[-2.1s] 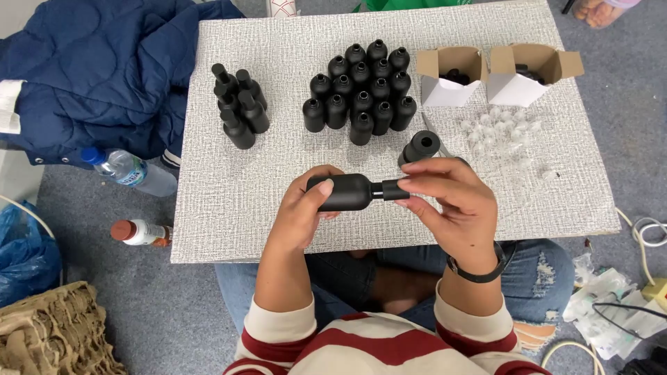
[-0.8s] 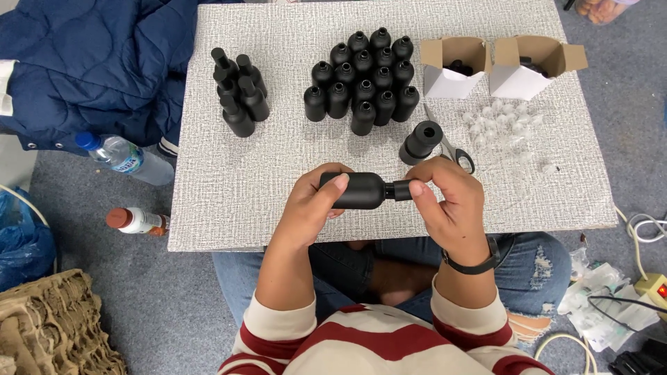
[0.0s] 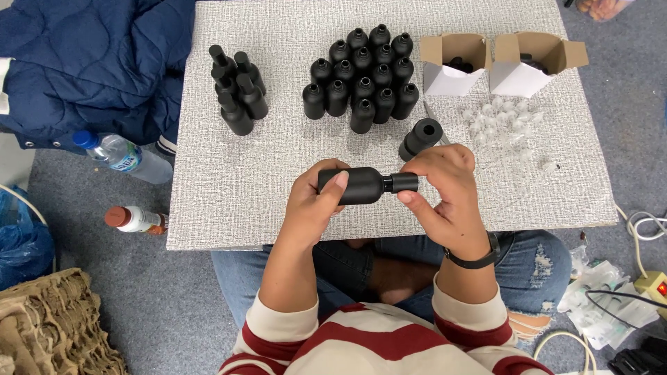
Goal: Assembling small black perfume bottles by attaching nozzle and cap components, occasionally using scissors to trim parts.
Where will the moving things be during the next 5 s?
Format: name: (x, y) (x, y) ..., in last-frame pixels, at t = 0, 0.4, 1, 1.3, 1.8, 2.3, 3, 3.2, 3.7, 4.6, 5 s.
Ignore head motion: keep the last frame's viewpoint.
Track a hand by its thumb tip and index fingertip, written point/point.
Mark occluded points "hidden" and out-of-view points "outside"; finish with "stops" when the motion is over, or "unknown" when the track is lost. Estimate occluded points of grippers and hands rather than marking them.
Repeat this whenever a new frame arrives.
black perfume bottle: (353, 185) (356, 190) (355, 186) (357, 185) (364, 189) (357, 185) (365, 188) (366, 188) (366, 193) (375, 195) (371, 190)
black bottle cap: (404, 182) (407, 189) (404, 184) (406, 181) (410, 184) (402, 182) (410, 185) (409, 184) (409, 185) (413, 202) (409, 188)
left hand: (342, 175)/(354, 174) (345, 177)/(354, 174) (342, 174)/(357, 179) (343, 172)/(355, 171) (357, 181)/(359, 172) (342, 171)/(356, 180) (355, 174)/(361, 174) (357, 178)/(360, 171) (369, 191)/(365, 182) (359, 172)/(372, 184) (360, 189)/(363, 175)
right hand: (399, 188)/(399, 180) (404, 189)/(404, 193) (389, 194)/(396, 176) (394, 189)/(397, 168) (411, 181)/(404, 184) (399, 194)/(405, 168) (399, 192)/(399, 174) (401, 191)/(397, 172) (405, 184)/(396, 183) (419, 187)/(419, 205) (417, 163)/(414, 196)

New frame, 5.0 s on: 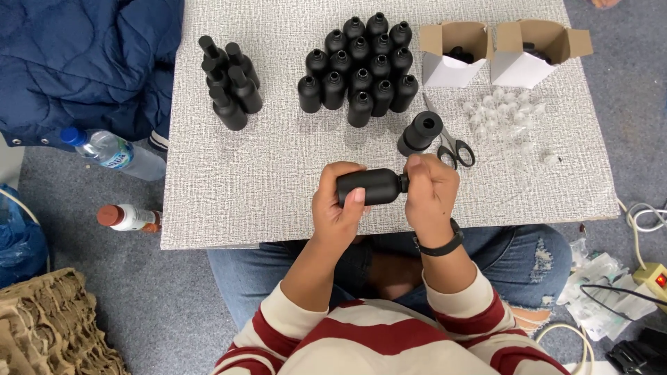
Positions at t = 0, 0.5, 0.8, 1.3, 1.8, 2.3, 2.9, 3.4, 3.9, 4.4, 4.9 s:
black perfume bottle: (370, 187) (384, 232) (382, 208) (379, 216) (375, 209) (375, 200) (377, 217) (384, 204) (379, 231) (373, 198) (380, 232)
black bottle cap: (409, 183) (412, 215) (413, 194) (407, 193) (399, 191) (399, 183) (401, 198) (405, 188) (402, 205) stops
left hand: (358, 186)/(361, 171) (393, 247)/(389, 258) (395, 231)/(384, 224) (388, 224)/(388, 238) (383, 231)/(381, 230) (388, 229)/(373, 206) (396, 235)/(391, 234) (401, 226)/(381, 196) (399, 250)/(392, 253) (382, 218)/(365, 192) (398, 252)/(397, 254)
right hand: (417, 158)/(414, 192) (416, 194)/(420, 208) (419, 161)/(424, 191) (409, 155)/(412, 194) (402, 157)/(406, 190) (402, 157)/(407, 187) (408, 166)/(407, 198) (408, 158)/(413, 191) (400, 175)/(407, 201) (396, 154)/(404, 191) (407, 178)/(405, 201)

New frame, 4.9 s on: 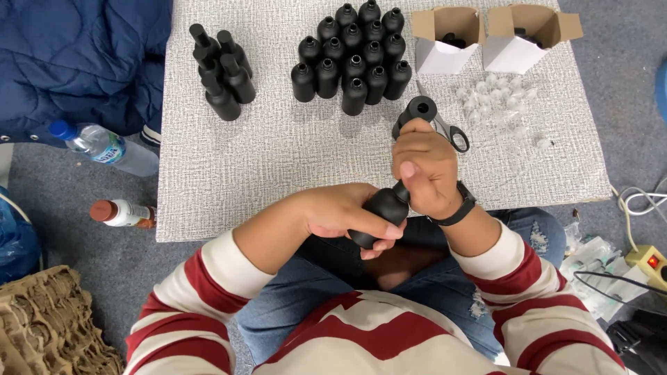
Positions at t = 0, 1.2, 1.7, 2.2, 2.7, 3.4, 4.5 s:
black perfume bottle: (379, 216) (392, 166) (394, 183) (395, 170) (386, 151) (391, 146) (379, 144)
black bottle cap: (402, 190) (406, 125) (414, 144) (412, 126) (391, 106) (387, 100) (373, 98)
left hand: (398, 235)/(397, 237) (393, 169)/(406, 145) (389, 175)/(425, 131) (388, 157)/(406, 92) (382, 161)/(390, 124) (377, 144)/(386, 112) (356, 137)/(358, 120)
right hand: (406, 160)/(404, 184) (377, 186)/(415, 113) (375, 205)/(428, 135) (377, 197)/(422, 117) (377, 179)/(407, 112) (397, 173)/(412, 130) (387, 177)/(404, 134)

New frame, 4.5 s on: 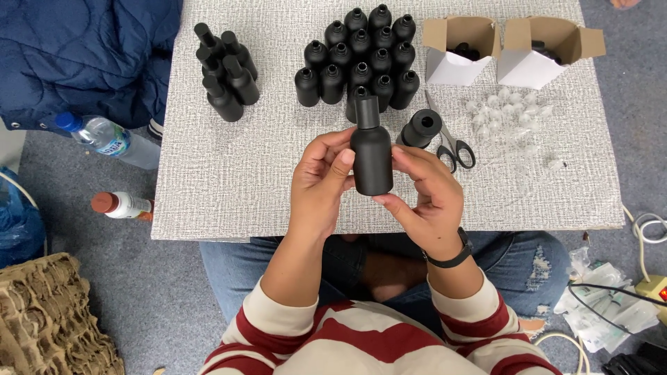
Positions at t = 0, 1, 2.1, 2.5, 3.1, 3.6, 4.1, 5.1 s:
black perfume bottle: (372, 159) (383, 152) (390, 163) (388, 162) (390, 164) (388, 167) stops
black bottle cap: (368, 111) (382, 104) (391, 115) (390, 115) (395, 119) (395, 121) stops
left hand: (349, 150)/(353, 132) (378, 187)/(360, 129) (394, 198)/(373, 128) (393, 197)/(371, 127) (397, 198)/(373, 129) (402, 203)/(374, 131) (400, 200)/(380, 133) (395, 194)/(375, 131)
right hand: (378, 194)/(398, 151) (392, 188)/(406, 141) (402, 186)/(414, 150) (407, 181)/(410, 154) (398, 186)/(413, 161) (397, 183)/(403, 148) (404, 177)/(405, 141) (404, 179)/(404, 141)

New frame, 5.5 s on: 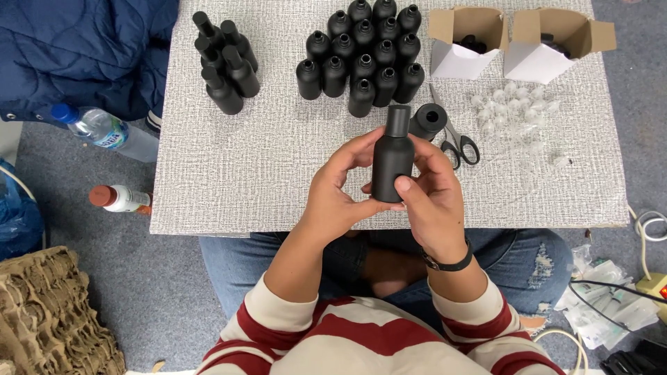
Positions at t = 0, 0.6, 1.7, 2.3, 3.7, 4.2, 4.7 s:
black perfume bottle: (392, 168) (392, 160) (381, 181) (387, 184) (396, 174) (386, 164) (391, 167)
black bottle cap: (398, 121) (408, 115) (381, 135) (389, 137) (402, 122) (394, 118) (405, 122)
left hand: (405, 202)/(381, 129) (390, 193)/(379, 129) (380, 125)/(406, 133) (390, 126)/(413, 142) (390, 143)/(403, 131) (383, 162)/(376, 121) (381, 155)/(400, 125)
right hand: (394, 179)/(399, 135) (411, 174)/(415, 135) (393, 191)/(381, 157) (404, 191)/(386, 164) (409, 194)/(390, 174) (395, 192)/(387, 161) (400, 196)/(387, 169)

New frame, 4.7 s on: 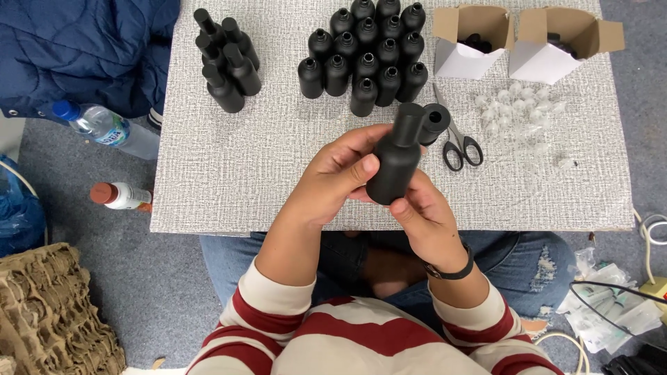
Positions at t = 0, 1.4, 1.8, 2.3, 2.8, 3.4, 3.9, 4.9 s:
black bottle cap: (407, 123) (407, 107) (416, 120) (405, 108) (405, 109) (398, 113) (411, 124) (407, 128)
left hand: (382, 157)/(403, 126) (375, 167)/(380, 139) (381, 183)/(385, 139) (381, 175)/(382, 137) (376, 169)/(377, 134) (382, 179)/(380, 140) (377, 170)/(382, 145) (370, 172)/(390, 155)
right hand: (401, 198)/(389, 170) (402, 189)/(428, 147) (392, 199)/(435, 131) (398, 195)/(421, 149) (393, 198)/(412, 177) (387, 195)/(416, 166) (381, 192)/(426, 143) (377, 200)/(424, 146)

